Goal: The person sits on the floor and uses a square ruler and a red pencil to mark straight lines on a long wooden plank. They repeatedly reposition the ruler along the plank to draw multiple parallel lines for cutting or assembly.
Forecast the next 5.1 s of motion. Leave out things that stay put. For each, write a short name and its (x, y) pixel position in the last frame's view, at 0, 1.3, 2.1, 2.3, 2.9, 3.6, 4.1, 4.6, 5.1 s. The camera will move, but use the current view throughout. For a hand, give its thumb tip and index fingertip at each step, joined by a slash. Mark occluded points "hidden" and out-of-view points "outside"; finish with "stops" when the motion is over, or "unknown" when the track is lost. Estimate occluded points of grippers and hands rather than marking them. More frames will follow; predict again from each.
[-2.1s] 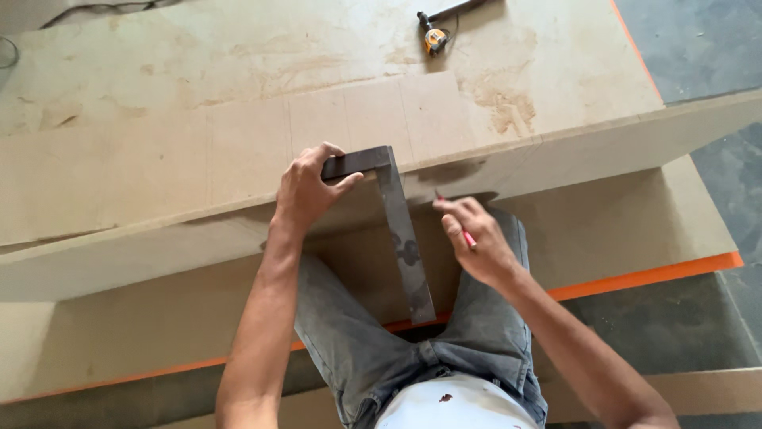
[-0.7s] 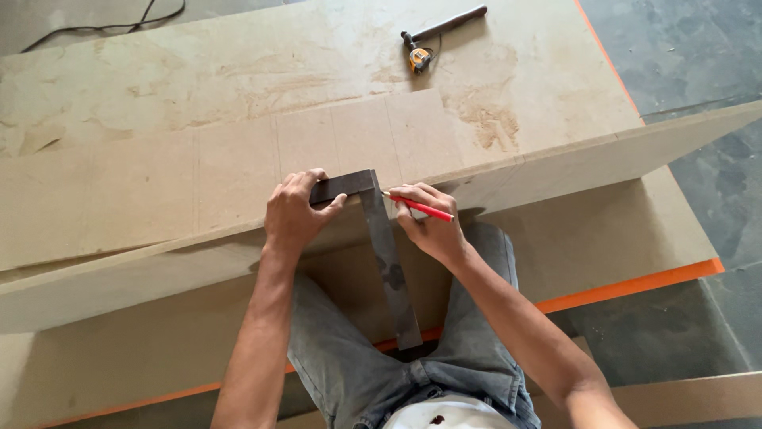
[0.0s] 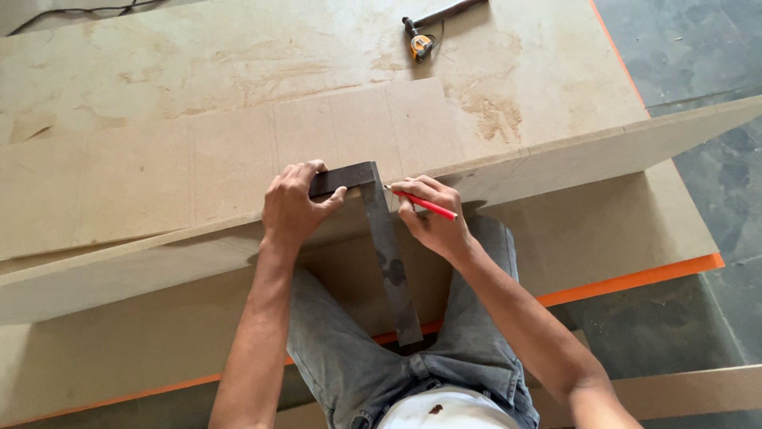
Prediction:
red pencil: (423, 203) (431, 201) (438, 202) (439, 200) (439, 199) (436, 199) (429, 206) (435, 201) (434, 203)
right hand: (405, 200)/(397, 187) (413, 192)/(404, 182) (424, 193)/(412, 182) (422, 191)/(409, 183) (423, 191)/(411, 182) (421, 190)/(409, 181) (413, 197)/(404, 183) (420, 192)/(408, 186) (418, 195)/(411, 177)

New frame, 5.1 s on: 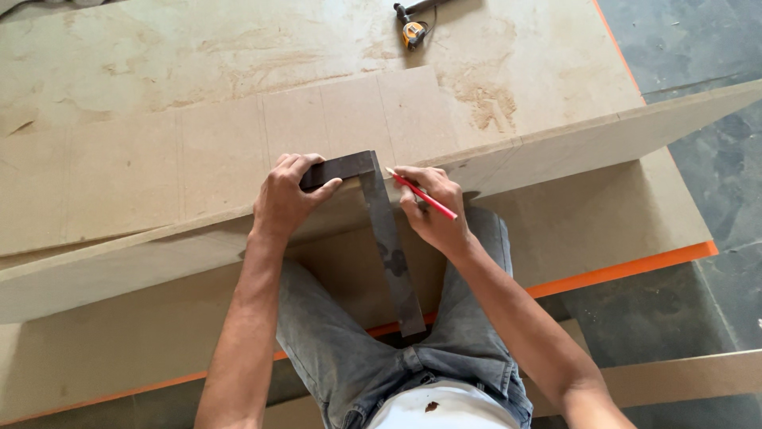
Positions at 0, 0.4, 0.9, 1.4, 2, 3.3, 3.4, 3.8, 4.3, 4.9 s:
dark metal try square: (380, 209) (379, 209) (381, 208) (380, 210) (377, 206) (365, 210) (362, 211) (389, 184) (442, 147) (393, 202)
red pencil: (424, 195) (419, 203) (421, 199) (419, 205) (414, 204) (424, 268) (414, 278) (439, 263) (486, 243) (454, 262)
long wooden plank: (357, 213) (357, 213) (357, 213) (357, 213) (357, 213) (357, 213) (357, 213) (339, 192) (404, 186) (445, 192)
left hand: (337, 182)/(319, 160) (336, 183)/(318, 160) (337, 183)/(319, 160) (337, 183)/(318, 158) (336, 182)/(319, 158) (318, 156)/(295, 169) (316, 160)/(298, 171) (260, 208)/(232, 202) (400, 180)/(385, 166) (330, 213)/(276, 142)
right hand: (407, 187)/(399, 168) (399, 192)/(393, 178) (401, 192)/(395, 180) (401, 197)/(394, 180) (396, 191)/(391, 169) (388, 253)/(377, 264) (375, 258)/(367, 266) (402, 235)/(391, 243) (452, 212)/(433, 216) (415, 245)/(402, 258)

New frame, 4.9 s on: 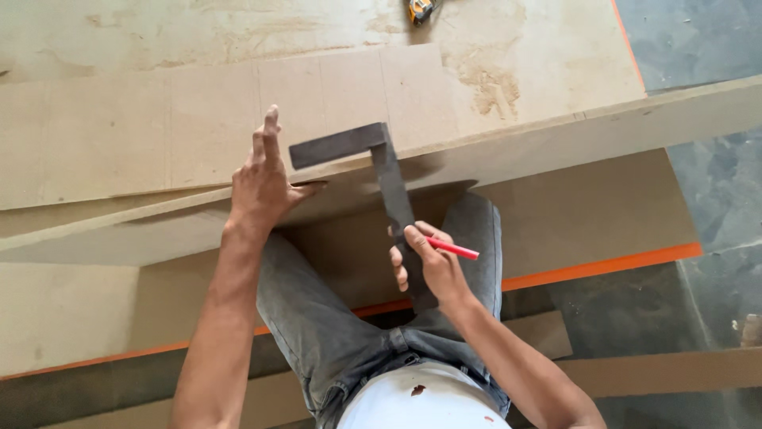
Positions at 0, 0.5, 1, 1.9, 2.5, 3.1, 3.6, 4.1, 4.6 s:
dark metal try square: (391, 181) (383, 192) (386, 198) (386, 197) (385, 199) (386, 197) (385, 195) (386, 197) (398, 196)
red pencil: (448, 247) (456, 217) (435, 185) (431, 190) (436, 187) (429, 195) (427, 190) (451, 188) (454, 190)
long wooden plank: (446, 173) (485, 163) stops
left hand: (324, 189)/(271, 109) (344, 172)/(324, 136) (339, 169)/(327, 140) (340, 167)/(327, 142) (339, 168)/(326, 142) (339, 167)/(326, 141) (339, 166)/(326, 141) (344, 167)/(328, 141) (353, 165)/(338, 139)
right hand: (409, 227)/(395, 240) (441, 197)/(418, 185) (416, 172)/(410, 159) (410, 177)/(406, 165) (414, 175)/(410, 165) (407, 183)/(404, 169) (404, 176)/(404, 164) (430, 170)/(425, 162) (433, 172)/(427, 166)

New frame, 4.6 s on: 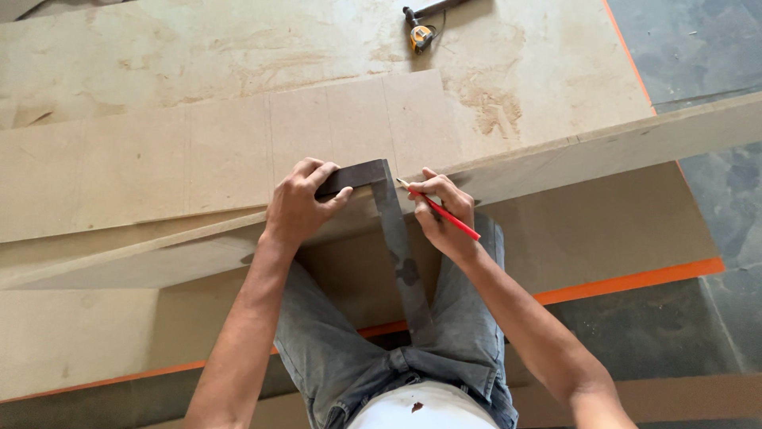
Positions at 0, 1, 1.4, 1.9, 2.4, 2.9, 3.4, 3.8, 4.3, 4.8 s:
dark metal try square: (392, 217) (390, 216) (390, 215) (390, 215) (390, 216) (390, 216) (391, 215) (379, 215) (372, 214) (385, 191)
red pencil: (442, 211) (432, 212) (431, 212) (436, 214) (431, 218) (439, 219) (425, 219) (445, 253) (413, 286) (426, 281)
long wooden plank: (474, 184) (474, 184) (474, 184) (474, 184) (474, 184) (474, 184) (474, 184) (474, 184) (474, 184) (497, 181)
left hand: (348, 189)/(333, 165) (348, 189)/(331, 166) (347, 189)/(330, 165) (346, 188)/(331, 166) (347, 189)/(331, 165) (347, 189)/(331, 165) (348, 187)/(332, 165) (335, 173)/(316, 173) (284, 218)/(248, 176) (216, 250)/(189, 253)
right hand: (421, 194)/(414, 188) (412, 198)/(407, 190) (411, 197)/(406, 190) (413, 196)/(410, 190) (410, 201)/(405, 191) (417, 200)/(411, 193) (404, 197)/(402, 185) (422, 228)/(412, 220) (380, 261)/(375, 273) (396, 254)/(389, 266)

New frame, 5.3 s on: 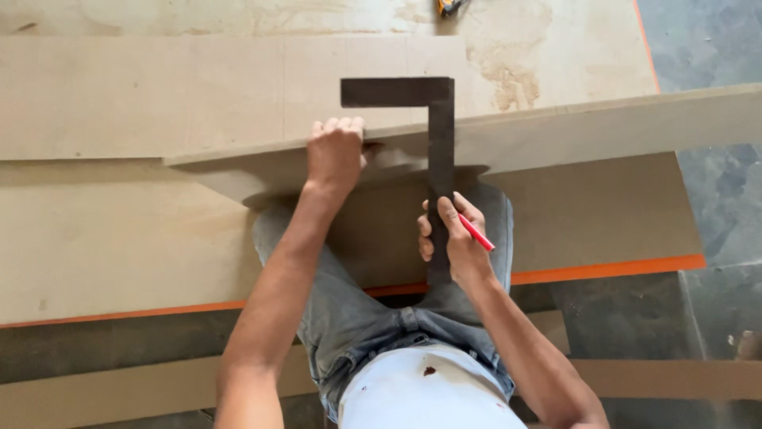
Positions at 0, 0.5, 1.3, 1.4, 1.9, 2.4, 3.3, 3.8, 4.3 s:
dark metal try square: (441, 141) (380, 164) (367, 178) (367, 178) (366, 172) stops
red pencil: (473, 231) (419, 233) (418, 173) (411, 172) (407, 168) (405, 167) (408, 167) (417, 165) (405, 171)
left hand: (369, 149)/(354, 136) (323, 154)/(300, 83) (327, 148)/(315, 115) (326, 148)/(314, 114) (325, 140)/(315, 108) stops
right hand: (443, 197)/(430, 208) (388, 209)/(380, 221) (402, 157)/(398, 139) (396, 156)/(394, 141) (388, 157)/(388, 141) (389, 155)/(388, 140) (388, 151)/(387, 139) (396, 149)/(394, 142) (384, 158)/(385, 142)

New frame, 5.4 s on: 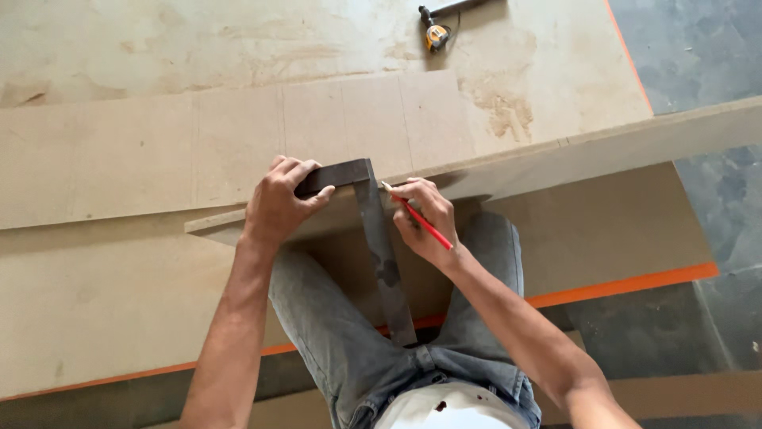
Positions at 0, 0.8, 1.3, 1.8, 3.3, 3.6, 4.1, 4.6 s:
red pencil: (420, 219) (436, 214) (438, 217) (432, 217) stops
left hand: (329, 190)/(315, 165) (330, 186)/(311, 168) (338, 192)/(325, 162) stops
right hand: (402, 206)/(398, 194) (414, 199)/(409, 193) (419, 202)/(412, 196) (416, 203)/(407, 191) (413, 203)/(404, 191) (408, 203)/(401, 189) stops

